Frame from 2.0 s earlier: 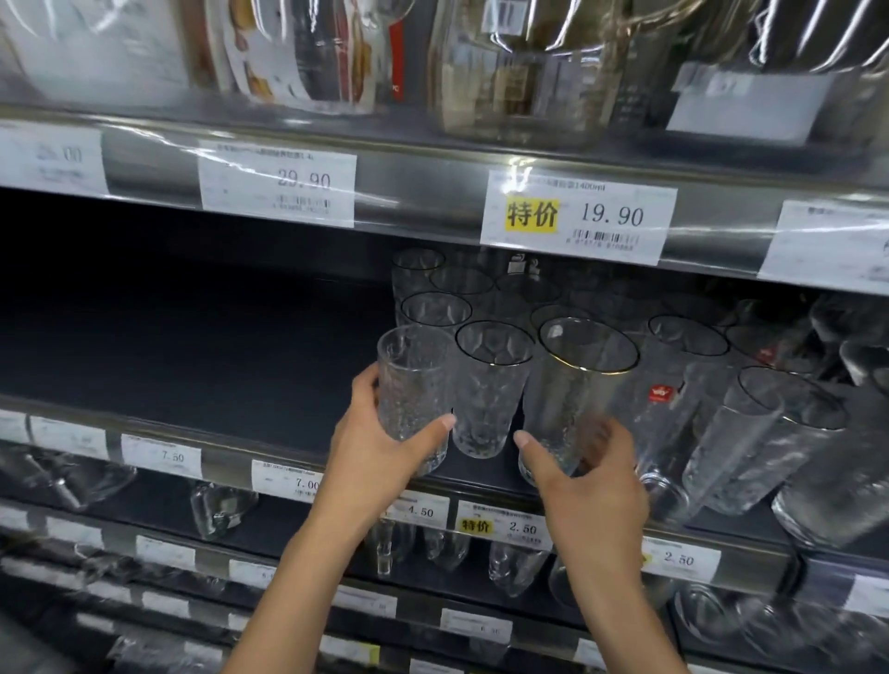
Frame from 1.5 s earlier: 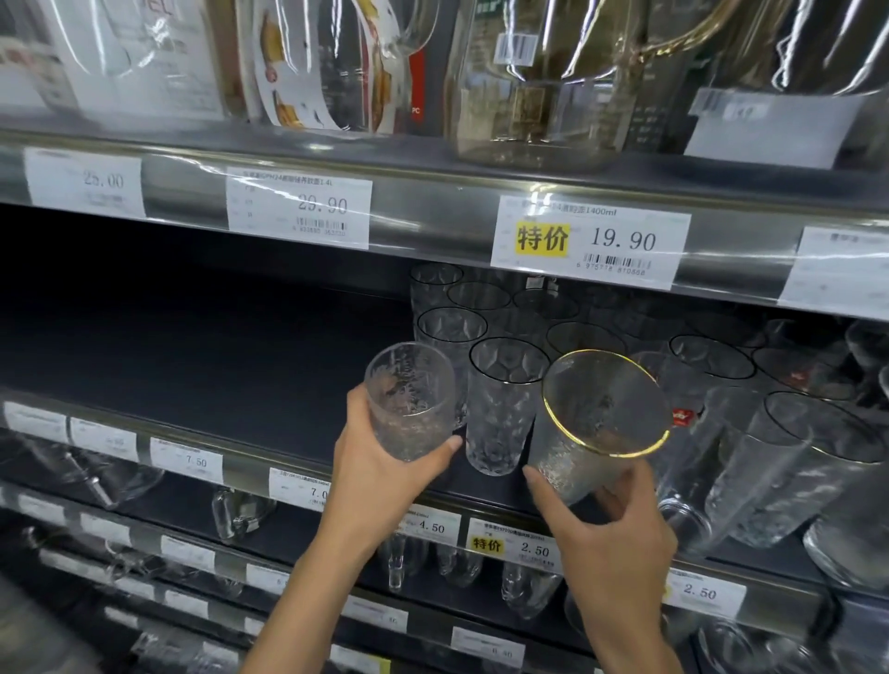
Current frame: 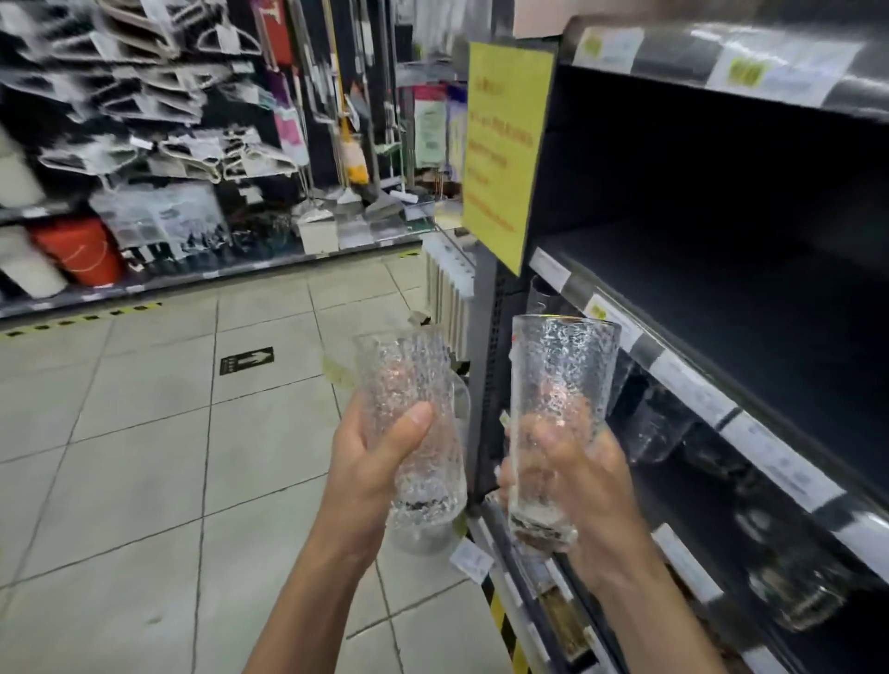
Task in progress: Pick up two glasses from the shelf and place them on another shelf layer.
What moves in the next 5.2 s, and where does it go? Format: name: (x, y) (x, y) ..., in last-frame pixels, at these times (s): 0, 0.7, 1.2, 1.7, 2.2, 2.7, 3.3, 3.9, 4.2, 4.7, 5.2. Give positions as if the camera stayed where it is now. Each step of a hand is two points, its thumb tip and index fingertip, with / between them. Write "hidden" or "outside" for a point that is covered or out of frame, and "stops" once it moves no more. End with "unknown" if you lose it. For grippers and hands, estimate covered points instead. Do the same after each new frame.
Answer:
bark-textured clear glass: (413, 424) (521, 202) (606, 172) (631, 194) (645, 191) (679, 179) (707, 176) stops
tall gold-rimmed hammered glass: (556, 424) (600, 222) (668, 197) (676, 205) (697, 204) (747, 195) (768, 184) (777, 177) stops
left hand: (436, 408)/(415, 369) (565, 225)/(532, 208) (638, 187)/(630, 172) (660, 227)/(652, 195) (665, 219)/(665, 194) (699, 210)/(685, 190) (722, 207)/(712, 177) (733, 202)/(723, 176) (727, 204)/(721, 181) (729, 205)/(726, 183) (725, 206)/(715, 179)
right hand: (524, 438)/(537, 398) (587, 233)/(608, 249) (644, 212)/(701, 214) (648, 238)/(709, 224) (668, 232)/(729, 220) (712, 229)/(767, 224) (734, 212)/(791, 207) (740, 215)/(794, 220) (742, 216)/(796, 221) (748, 217)/(799, 223) (751, 219)/(802, 225)

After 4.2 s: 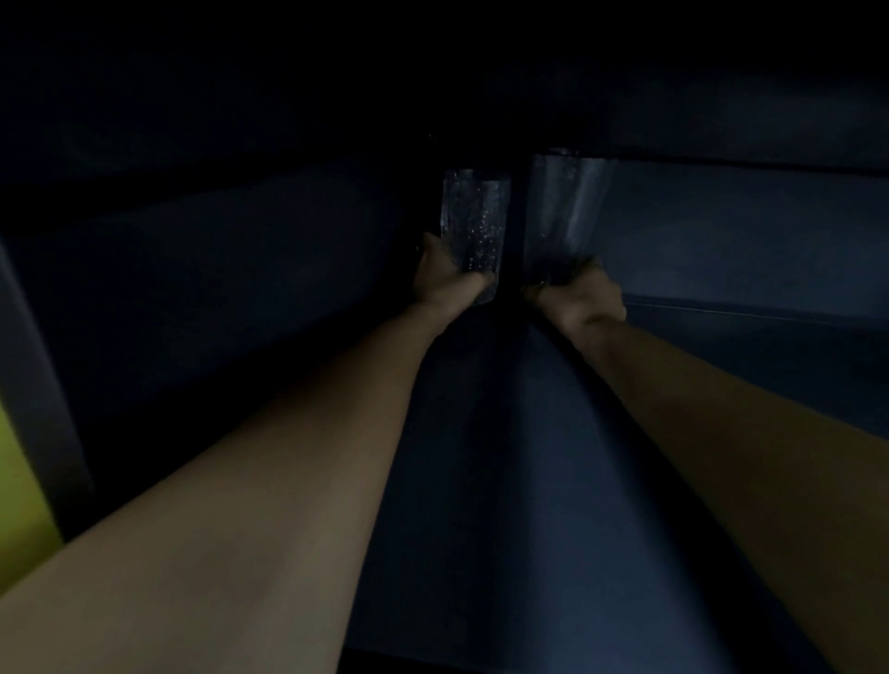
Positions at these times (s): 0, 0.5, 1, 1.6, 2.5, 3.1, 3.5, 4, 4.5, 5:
tall gold-rimmed hammered glass: (564, 222) (569, 221) (577, 222) (614, 211) (614, 211) hidden hidden hidden hidden hidden
left hand: (489, 274)/(450, 243) (495, 275)/(461, 245) (501, 280)/(445, 243) (497, 333)/(483, 319) unknown
right hand: (519, 284)/(567, 269) (526, 283)/(575, 270) (530, 285)/(578, 273) (615, 333)/(621, 326) unknown

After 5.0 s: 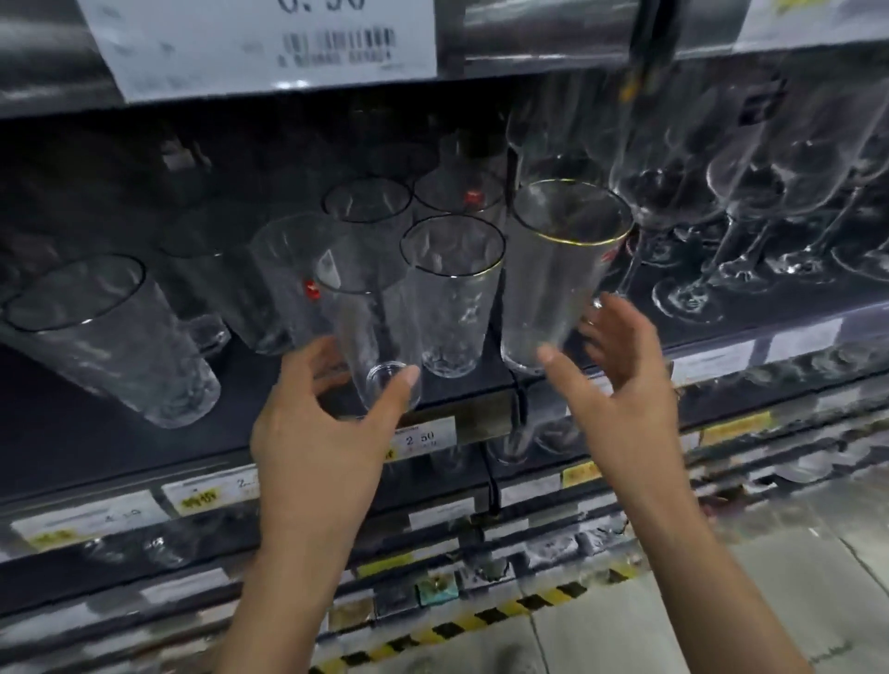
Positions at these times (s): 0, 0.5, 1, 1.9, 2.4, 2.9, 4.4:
smooth glass with white label: (372, 327) (375, 328) (363, 326) hidden hidden hidden outside
tall gold-rimmed hammered glass: (554, 278) (550, 270) (583, 269) outside hidden hidden outside
left hand: (411, 366)/(341, 330) (433, 346)/(344, 324) (448, 358)/(375, 342) unknown
right hand: (544, 348)/(592, 291) (520, 334)/(556, 270) (544, 360)/(581, 269) outside unknown

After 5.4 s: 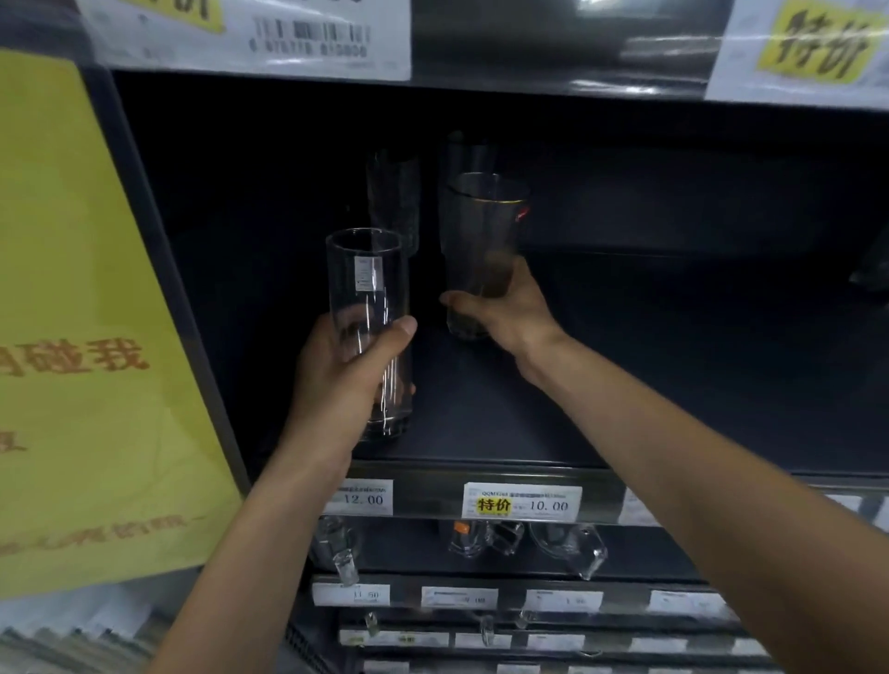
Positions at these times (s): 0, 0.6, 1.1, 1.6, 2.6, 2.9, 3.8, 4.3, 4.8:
smooth glass with white label: (372, 333) (376, 334) (376, 337) (376, 339) (558, 289) (588, 269) (549, 223) (528, 201) (527, 200)
tall gold-rimmed hammered glass: (482, 254) (469, 216) (467, 215) (469, 214) (487, 219) stops
left hand: (414, 317)/(385, 309) (421, 319)/(388, 312) (419, 330)/(389, 313) (418, 330)/(390, 314) (557, 297)/(502, 263) (590, 285)/(535, 244) (535, 268)/(515, 256) (518, 250)/(488, 237) (510, 246)/(485, 235)
right hand: (438, 294)/(479, 256) (437, 268)/(477, 245) (443, 265)/(476, 243) (447, 265)/(476, 240) (609, 360)/(596, 330) stops

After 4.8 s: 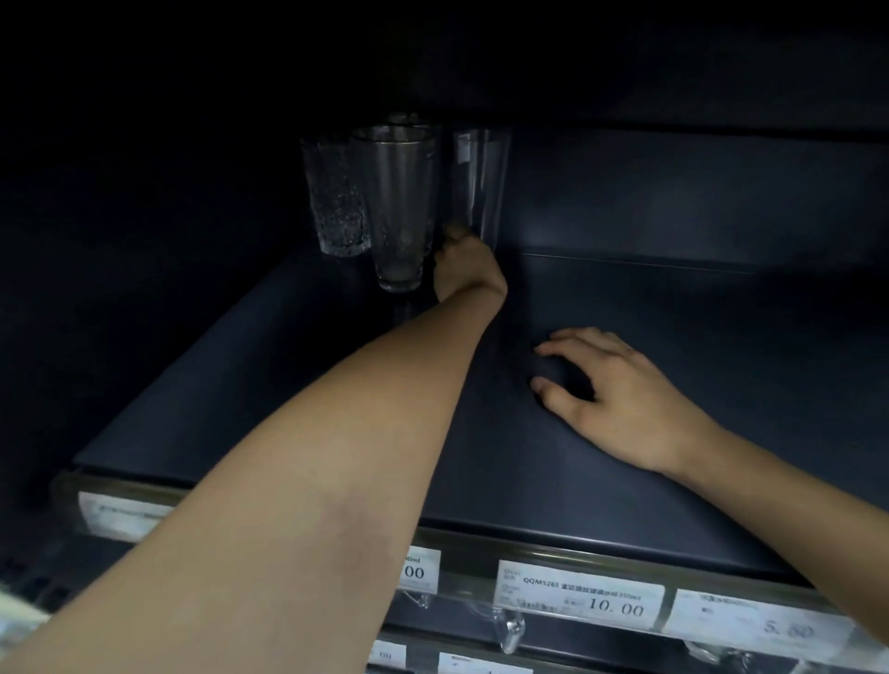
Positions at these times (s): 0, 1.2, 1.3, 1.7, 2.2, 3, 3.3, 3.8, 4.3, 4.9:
left hand: (469, 245)/(444, 233) (496, 298)/(488, 290) (493, 312)/(494, 308) (421, 411)/(434, 408) outside unknown
right hand: (533, 380)/(530, 344) (540, 378)/(538, 352) (544, 381)/(540, 354) (557, 421)/(554, 405) unknown

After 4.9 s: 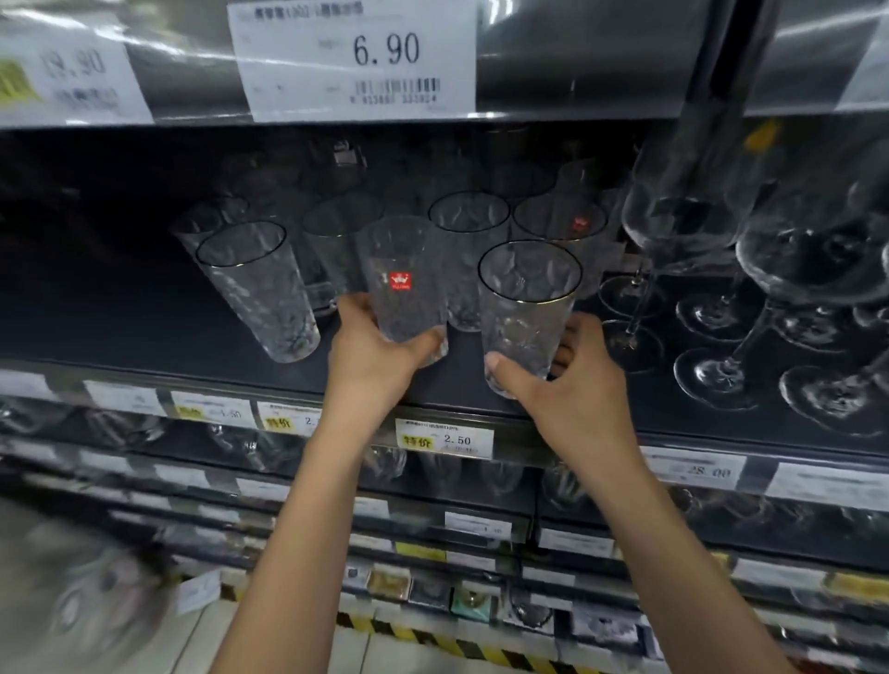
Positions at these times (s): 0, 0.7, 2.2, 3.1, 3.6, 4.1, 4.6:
textured glass with red sticker: (407, 288) (311, 334) outside outside outside outside outside
dimpled glass with metallic rim: (524, 317) (505, 320) outside outside outside outside outside
left hand: (444, 326)/(381, 298) (398, 369)/(323, 324) outside outside outside outside outside
right hand: (486, 357)/(539, 315) (486, 353)/(497, 288) outside outside outside outside outside

